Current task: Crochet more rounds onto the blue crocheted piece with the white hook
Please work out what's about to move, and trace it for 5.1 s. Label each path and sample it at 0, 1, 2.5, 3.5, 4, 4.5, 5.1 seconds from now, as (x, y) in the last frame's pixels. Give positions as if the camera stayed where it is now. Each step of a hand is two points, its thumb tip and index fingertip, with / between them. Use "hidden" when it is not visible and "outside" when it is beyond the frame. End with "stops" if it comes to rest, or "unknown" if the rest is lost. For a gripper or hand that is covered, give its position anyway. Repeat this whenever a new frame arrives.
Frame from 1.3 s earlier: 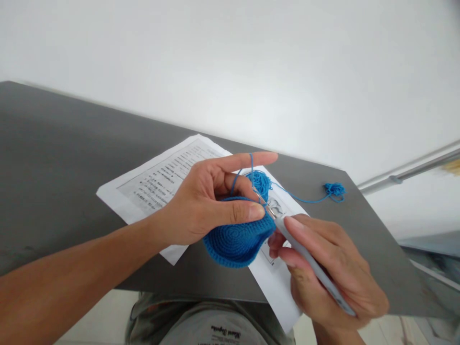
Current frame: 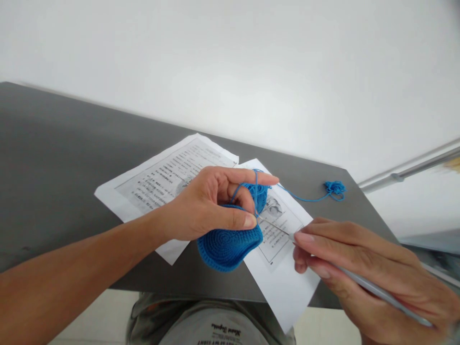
blue crocheted piece: (229, 242) (241, 244) (244, 255) (242, 256) (242, 240) (245, 236) (242, 228)
white crochet hook: (341, 269) (295, 223) (307, 222) (335, 235) (341, 249) (292, 242) (283, 242)
left hand: (265, 225)/(278, 182) (270, 223)/(275, 180) (273, 230)/(271, 177) (267, 234)/(272, 183) (259, 219)/(269, 176) (263, 210)/(262, 173) (267, 205)/(253, 168)
right hand: (312, 258)/(299, 239) (292, 221)/(282, 206) (307, 224)/(293, 212) (319, 235)/(303, 225) (302, 239)/(287, 222) (269, 231)/(260, 206) (261, 229)/(258, 205)

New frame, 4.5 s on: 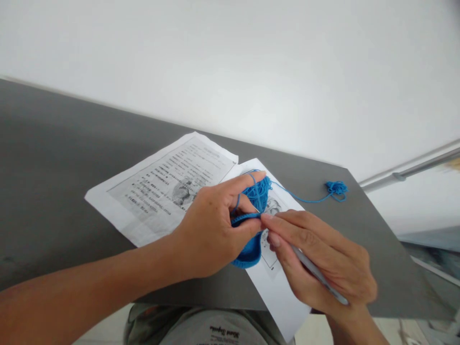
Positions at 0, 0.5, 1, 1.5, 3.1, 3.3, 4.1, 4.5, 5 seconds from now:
blue crocheted piece: (248, 245) (244, 238) (242, 241) (241, 239) (239, 238) (236, 236) (241, 238) (248, 232) (243, 230)
white crochet hook: (302, 257) (290, 255) (288, 257) (285, 259) (333, 282) (312, 270) (302, 222) (295, 231) (282, 256)
left hand: (267, 218)/(265, 175) (273, 214)/(256, 170) (278, 218)/(265, 172) (272, 215)/(262, 168) (259, 211)/(268, 175) (255, 211)/(266, 174) (260, 215)/(274, 209) (264, 205)/(261, 172) (268, 201)/(259, 168)
right hand: (274, 241)/(265, 217) (265, 238)/(263, 215) unknown

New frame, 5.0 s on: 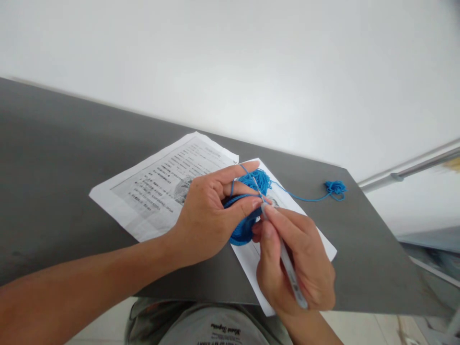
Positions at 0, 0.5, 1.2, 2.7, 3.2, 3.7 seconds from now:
blue crocheted piece: (244, 225) (239, 237) (236, 245) (234, 260) (241, 247) (244, 249)
white crochet hook: (281, 247) (313, 252) hidden hidden (339, 228) (341, 239)
left hand: (268, 197)/(260, 166) (274, 216)/(282, 173) (268, 228)/(281, 196) (274, 254)/(282, 233) (276, 234)/(283, 208) (285, 241)/(291, 209)
right hand: (263, 225)/(264, 208) (282, 247)/(295, 225) unknown

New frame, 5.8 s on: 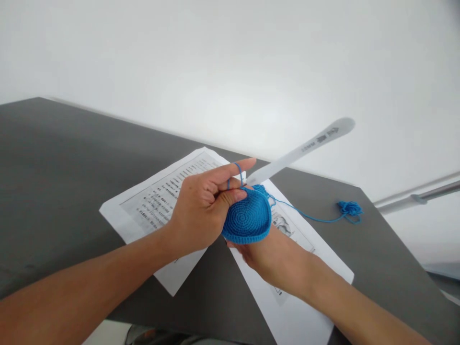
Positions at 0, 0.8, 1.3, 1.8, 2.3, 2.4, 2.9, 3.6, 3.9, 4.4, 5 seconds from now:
blue crocheted piece: (247, 217) (249, 220) (247, 218) (250, 226) (245, 224) (244, 225) (245, 225) (248, 237) stops
white crochet hook: (293, 156) (285, 172) (278, 168) (286, 178) (281, 181) (280, 182) (279, 182) (291, 194) (291, 194) (299, 201) (294, 202)
orange stitch marker: hidden (277, 204) (280, 196) (272, 200) (264, 206) (262, 207) (256, 212) (275, 210) (274, 211) (265, 218) (261, 219)
left hand: (243, 189)/(254, 162) (247, 197)/(256, 175) (247, 196)/(254, 177) (250, 201)/(260, 184) (247, 202)/(257, 187) (246, 203)/(256, 186) (245, 202)/(253, 185) (255, 215)/(265, 197) (254, 215)/(265, 198) (256, 218)/(271, 206) (252, 216)/(266, 201)
right hand: (231, 230)/(226, 245) (278, 206)/(274, 203) (280, 196)/(272, 181) (271, 203)/(272, 201) (260, 216)/(253, 226) (258, 218)/(252, 226) (261, 214)/(251, 212) (265, 213)/(274, 218) (266, 213)/(273, 218) (262, 220)/(267, 215) (255, 223)/(262, 215)

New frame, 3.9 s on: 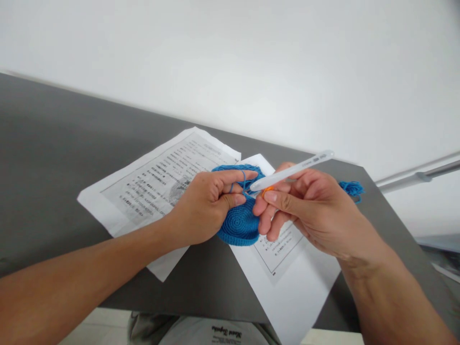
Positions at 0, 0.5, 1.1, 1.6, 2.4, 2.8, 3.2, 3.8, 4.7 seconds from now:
blue crocheted piece: (240, 221) (243, 225) (240, 224) (242, 231) (234, 201) (237, 205) (240, 209) stops
white crochet hook: (289, 172) (298, 179) (292, 182) (302, 191) (280, 141) (288, 148) (298, 155) stops
orange stitch marker: (268, 191) (256, 199) (252, 200) (254, 203) (259, 207) hidden hidden hidden (266, 191)
left hand: (247, 197)/(259, 178) (248, 200)/(266, 187) (245, 199)/(260, 182) (249, 203)/(269, 191) (239, 181)/(248, 154) (241, 184)/(252, 155) (243, 186)/(258, 158) stops
right hand: (258, 193)/(267, 199) (252, 201)/(260, 196) (244, 205)/(254, 196) (250, 215)/(260, 201) (260, 204)/(265, 207) (262, 208)/(265, 217) (261, 209)/(254, 214) (268, 210)/(267, 214) (267, 187)/(267, 187)

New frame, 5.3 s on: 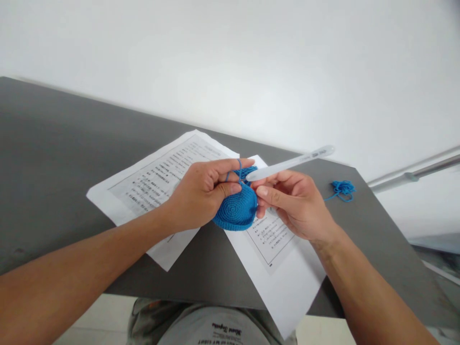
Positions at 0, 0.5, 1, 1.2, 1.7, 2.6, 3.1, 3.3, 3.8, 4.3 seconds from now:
blue crocheted piece: (236, 207) (238, 211) (237, 212) (238, 212) (238, 220) (237, 212) (246, 221) (246, 218) (241, 212) (241, 218)
white crochet hook: (287, 164) (290, 173) (291, 177) (291, 177) (298, 172) (288, 175) (261, 164) (265, 158) (270, 157) (280, 167)
left hand: (242, 186)/(252, 163) (243, 189)/(255, 168) (240, 190)/(255, 170) (241, 191)/(256, 172) (250, 198)/(265, 182) (245, 192)/(257, 174) (249, 202)/(258, 210) (249, 198)/(264, 197) (241, 191)/(253, 170) (238, 194)/(255, 173)
right hand: (255, 189)/(254, 189) (249, 195)/(253, 183) (256, 191)/(253, 184) (253, 191)/(256, 191) (258, 189)/(266, 193) (260, 188)/(258, 175) (249, 179)/(254, 171) (248, 182)/(264, 179) (245, 192)/(248, 184) (244, 190)/(254, 194)

